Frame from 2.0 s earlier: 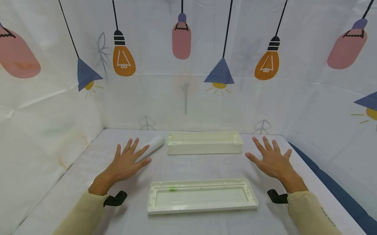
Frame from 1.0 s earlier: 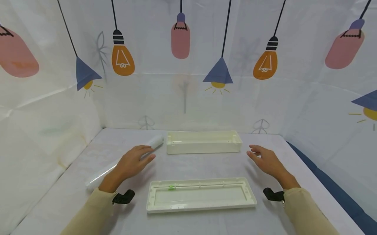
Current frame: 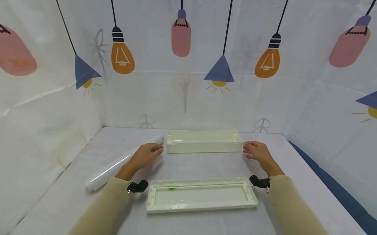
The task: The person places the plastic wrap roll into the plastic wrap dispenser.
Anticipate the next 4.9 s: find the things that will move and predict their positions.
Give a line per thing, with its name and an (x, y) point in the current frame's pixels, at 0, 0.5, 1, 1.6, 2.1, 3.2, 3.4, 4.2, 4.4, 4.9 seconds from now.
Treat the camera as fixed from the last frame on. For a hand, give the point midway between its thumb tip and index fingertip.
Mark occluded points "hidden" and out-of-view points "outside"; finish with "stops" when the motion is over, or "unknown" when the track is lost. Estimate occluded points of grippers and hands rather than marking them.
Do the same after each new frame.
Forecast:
left hand: (162, 150) (166, 145) (167, 144) (168, 144) (165, 144) (164, 148) (163, 149) (151, 154) (146, 155) (126, 160)
right hand: (247, 145) (245, 144) (245, 143) (245, 145) (245, 147) (247, 153) (247, 153) (255, 142) (250, 140) (248, 140)

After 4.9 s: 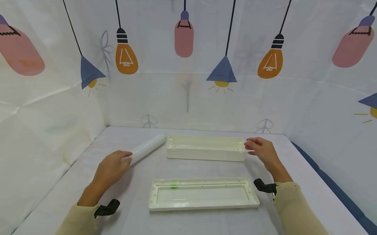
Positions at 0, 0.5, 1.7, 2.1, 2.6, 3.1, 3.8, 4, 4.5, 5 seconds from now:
plastic wrap roll: (133, 157) (133, 157) (132, 157) (132, 157) (133, 156) (133, 156) (134, 151) (136, 147) (139, 143) (148, 138)
left hand: (129, 158) (123, 161) (122, 162) (122, 162) (122, 163) (123, 162) (123, 157) (125, 154) (129, 150) (136, 146)
right hand: (250, 141) (258, 143) (251, 151) stops

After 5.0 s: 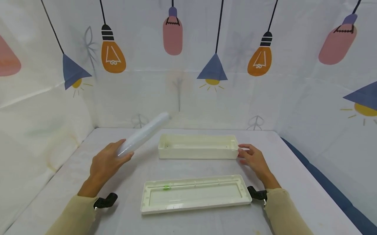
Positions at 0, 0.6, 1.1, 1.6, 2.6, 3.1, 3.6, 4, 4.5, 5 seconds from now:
plastic wrap roll: (137, 140) (149, 135) (159, 134) (164, 132) (179, 134) (184, 134) (190, 135) (193, 135) (200, 137) (202, 138)
left hand: (126, 148) (138, 144) (147, 142) (152, 139) (166, 139) (171, 139) (178, 138) (182, 138) (189, 139) (192, 140)

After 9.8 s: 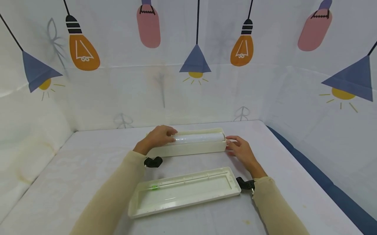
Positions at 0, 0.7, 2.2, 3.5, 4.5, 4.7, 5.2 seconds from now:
cream dispenser lid with green cutter: (184, 191) (184, 191) (184, 191) (185, 192) (184, 182) (183, 181) (182, 176)
left hand: (176, 137) (164, 131) (136, 167) (138, 183) (137, 174) (136, 172) (134, 167)
right hand: (228, 141) (229, 141) (229, 156) (225, 171) (228, 162) (228, 160) (229, 157)

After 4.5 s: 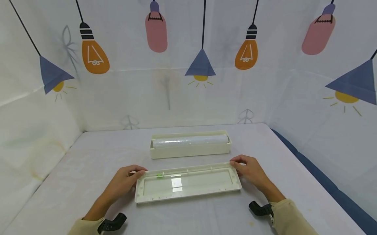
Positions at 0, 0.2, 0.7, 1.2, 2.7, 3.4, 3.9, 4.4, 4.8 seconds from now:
cream dispenser lid with green cutter: (188, 182) (188, 181) (187, 176) (184, 174) (187, 160) (186, 148) (188, 141) (190, 136) (190, 136)
left hand: (144, 173) (143, 172) (141, 167) (137, 164) (138, 154) (138, 147) (141, 143) (145, 138) (148, 140)
right hand: (232, 164) (232, 162) (233, 158) (229, 157) (235, 147) (235, 138) (238, 132) (238, 130) (233, 132)

